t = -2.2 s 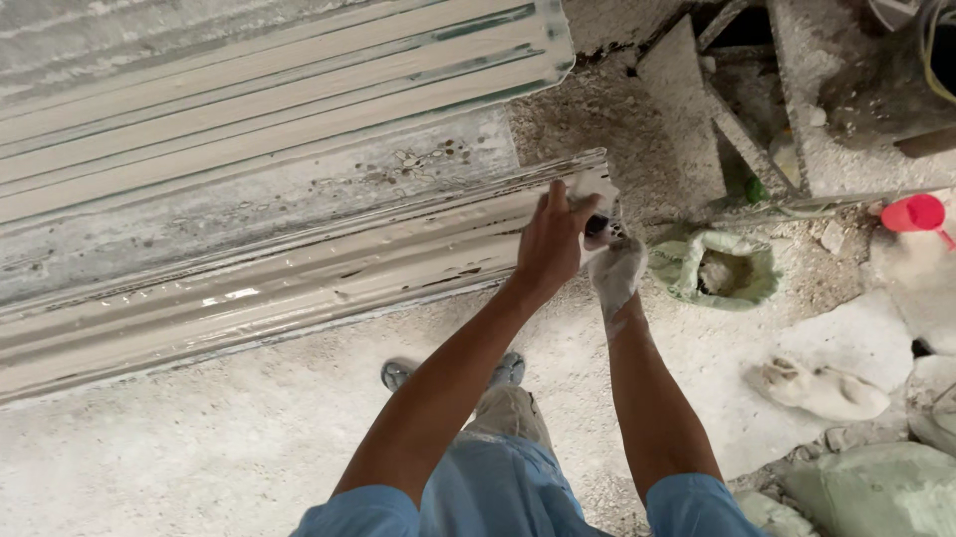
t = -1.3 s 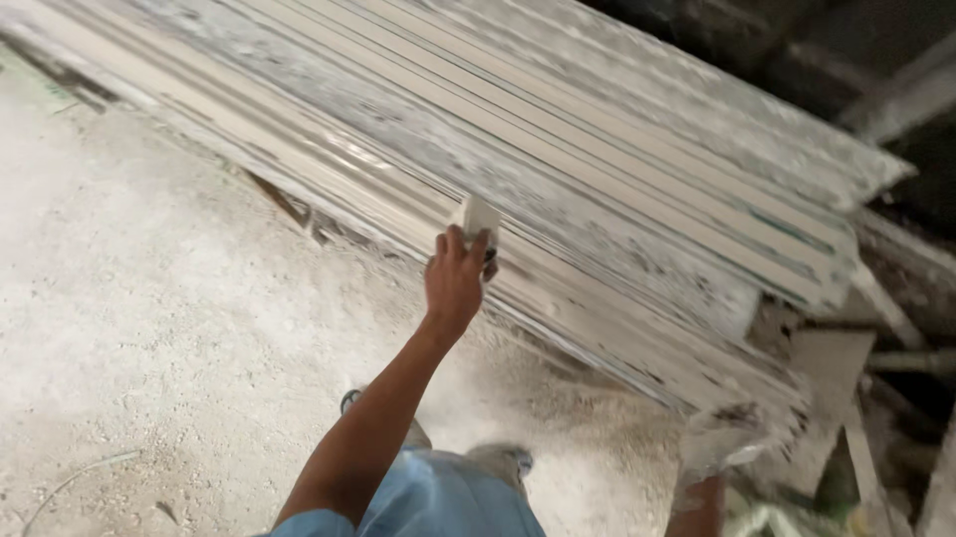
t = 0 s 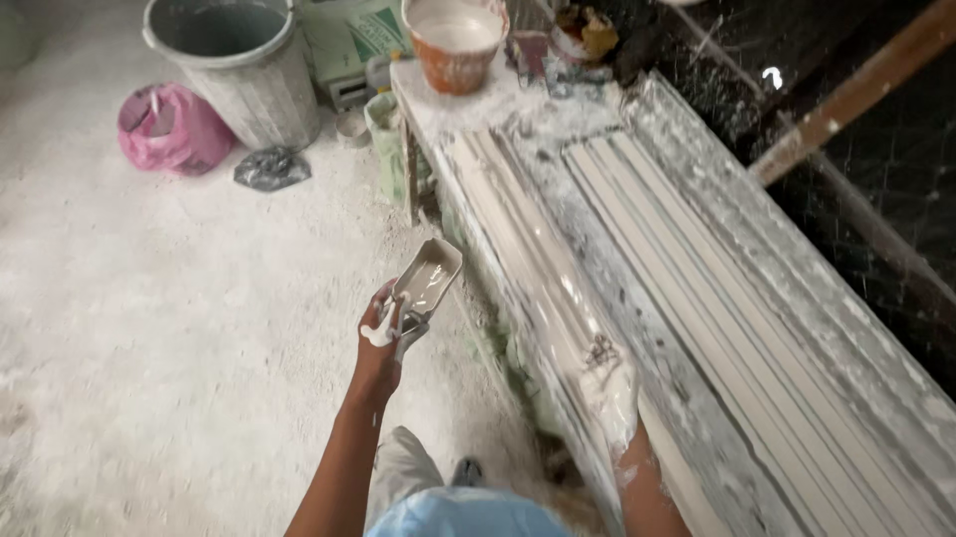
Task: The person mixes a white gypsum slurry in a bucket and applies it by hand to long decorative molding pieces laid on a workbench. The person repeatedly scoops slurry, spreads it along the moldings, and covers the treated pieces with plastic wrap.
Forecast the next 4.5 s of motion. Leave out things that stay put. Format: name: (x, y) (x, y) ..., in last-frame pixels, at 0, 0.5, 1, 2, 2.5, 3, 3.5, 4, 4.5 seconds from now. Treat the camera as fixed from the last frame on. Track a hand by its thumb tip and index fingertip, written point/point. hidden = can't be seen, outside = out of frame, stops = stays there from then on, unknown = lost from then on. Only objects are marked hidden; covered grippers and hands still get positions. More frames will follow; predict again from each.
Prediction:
small plaster-coated plastic scoop: (426, 280) outside (453, 72) (479, 104) (462, 115) (493, 145) (631, 367) outside outside
left hand: (399, 303)/(398, 283) (419, 12)/outside (453, 71)/(451, 55) (462, 80)/(469, 90) (452, 104)/(461, 99) (482, 139)/(496, 127) (625, 358)/(642, 345) outside outside
right hand: (612, 352)/(602, 351) (574, 248)/(564, 247) (582, 270)/(572, 263) (548, 363)/(545, 350) (502, 344)/(503, 331) (512, 393)/(513, 380) outside outside outside

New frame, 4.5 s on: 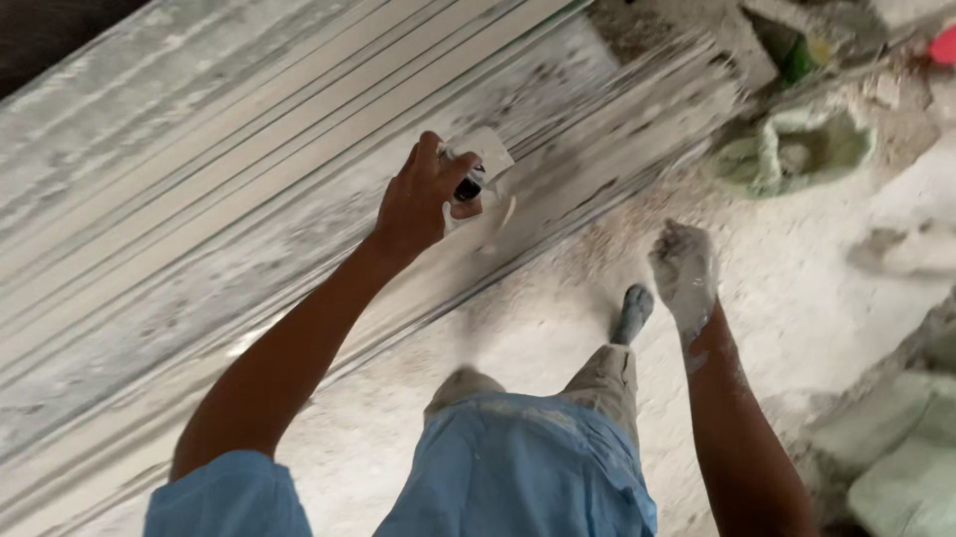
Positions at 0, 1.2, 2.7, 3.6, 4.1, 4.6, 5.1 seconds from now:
small plaster-coated plastic scoop: (478, 161) (705, 5) outside outside outside stops
left hand: (454, 198)/(472, 165) (701, 51)/(686, 25) (107, 530)/outside outside outside outside outside
right hand: (689, 221)/(673, 220) (729, 27)/(697, 47) (163, 360)/(168, 367) outside outside outside outside

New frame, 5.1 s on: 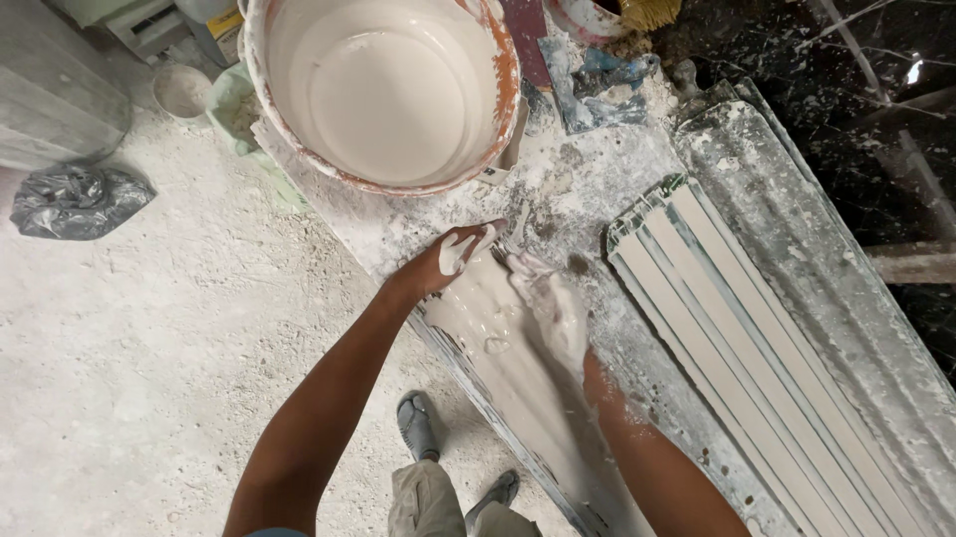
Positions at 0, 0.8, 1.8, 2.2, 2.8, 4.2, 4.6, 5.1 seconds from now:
left hand: (485, 236)/(503, 222) (370, 337)/(352, 295) (371, 359)/(365, 322) (379, 360)/(372, 322) (488, 317)/(451, 290) outside outside outside
right hand: (551, 277)/(521, 260) (538, 293)/(512, 271) (450, 306)/(415, 288) (435, 295)/(411, 266) (529, 253)/(508, 230) outside outside outside

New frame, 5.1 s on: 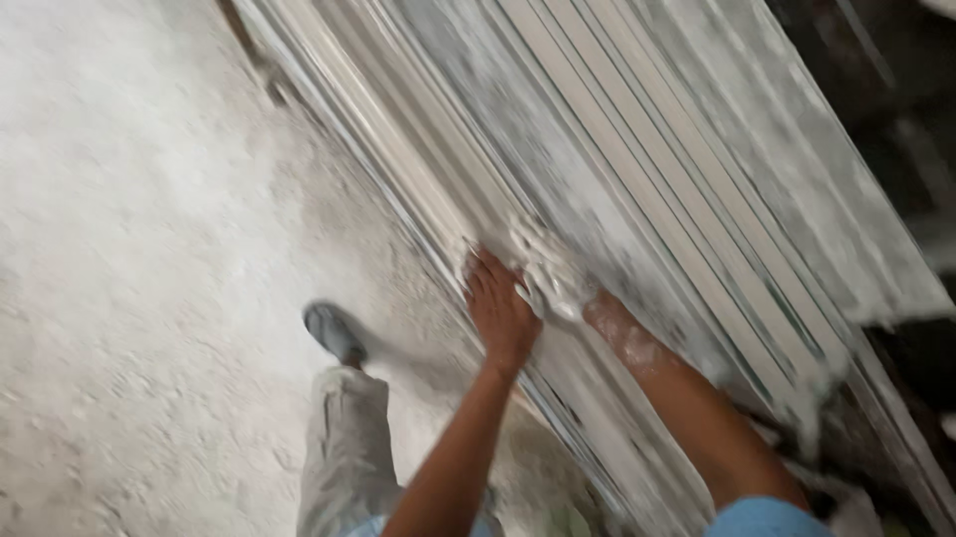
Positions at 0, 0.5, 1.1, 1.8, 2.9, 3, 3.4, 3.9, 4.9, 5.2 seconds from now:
long plaster-coated cornice mold: (418, 142) (418, 142) (418, 142) (527, 300) (561, 289) (567, 293) (571, 325) (545, 306) (560, 302) (579, 317)
left hand: (518, 262)/(478, 240) (634, 429)/(590, 403) outside outside/(555, 530) (574, 534)/(591, 496) (574, 535)/(590, 497) outside/(630, 519) (627, 494)/(628, 490) (637, 492)/(621, 480) (637, 496)/(625, 487)
right hand: (530, 245)/(516, 207) (699, 507)/(687, 468) (730, 510)/(717, 512) (720, 458)/(707, 480) (711, 511)/(691, 488) (709, 518)/(688, 495) (705, 508)/(686, 494) (705, 443)/(703, 434) (713, 449)/(703, 440) (745, 478)/(729, 474)

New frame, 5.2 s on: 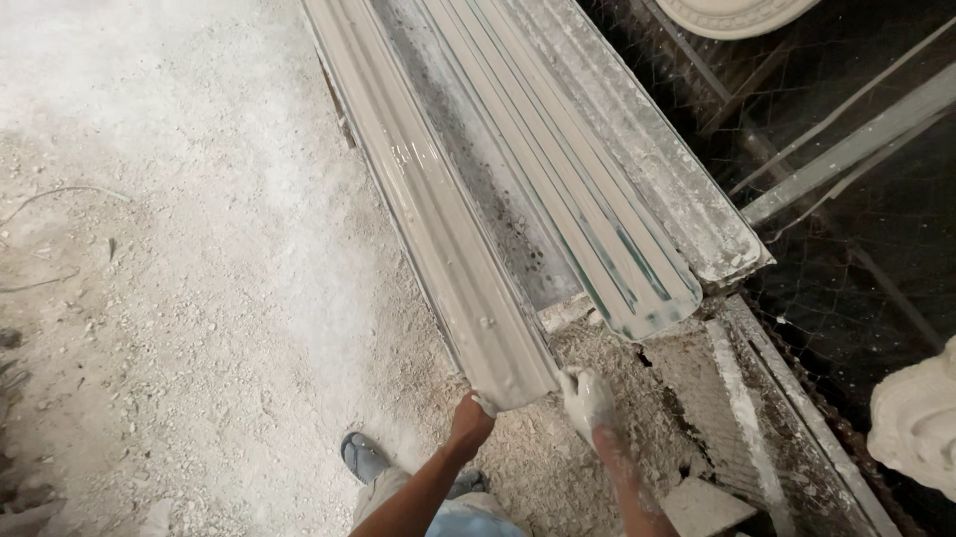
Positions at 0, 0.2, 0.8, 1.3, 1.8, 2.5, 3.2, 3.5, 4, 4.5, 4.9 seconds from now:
long plaster-coated cornice mold: (415, 172) (411, 171) (430, 196) (437, 207) (440, 218) (469, 279) hidden hidden hidden hidden hidden
left hand: (490, 403)/(487, 402) (490, 401)/(486, 401) (485, 409)/(488, 417) (471, 408)/(477, 408) (460, 398)/(461, 393) (467, 480)/(489, 470) outside outside outside outside outside
right hand: (565, 374)/(562, 382) (562, 376)/(563, 380) (558, 376)/(562, 378) (578, 396)/(551, 397) (588, 390)/(566, 384) outside outside outside outside unknown

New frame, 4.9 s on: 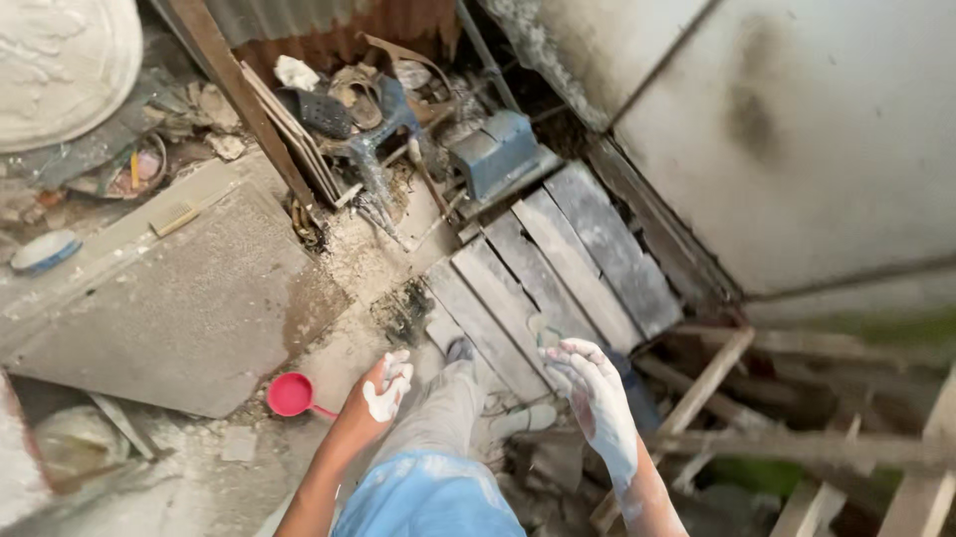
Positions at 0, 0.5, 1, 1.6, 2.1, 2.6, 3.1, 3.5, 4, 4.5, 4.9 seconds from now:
left hand: (399, 380)/(406, 358) (457, 227)/(449, 210) (501, 293)/(481, 295) (417, 332)/(397, 341) (355, 322)/(348, 317) (328, 313)/(318, 314) (357, 268)/(347, 270) (351, 234)/(347, 229) (333, 220)/(330, 221) (347, 235)/(347, 231) (359, 230)/(344, 233)
right hand: (571, 355)/(565, 343) (580, 121)/(565, 120) (480, 127)/(469, 137) (382, 234)/(375, 246) (373, 270)/(371, 274) (346, 281)/(346, 286) (330, 253)/(325, 258) (340, 227)/(338, 234) (353, 233)/(349, 226) (340, 239)/(342, 244) (336, 234)/(342, 242)

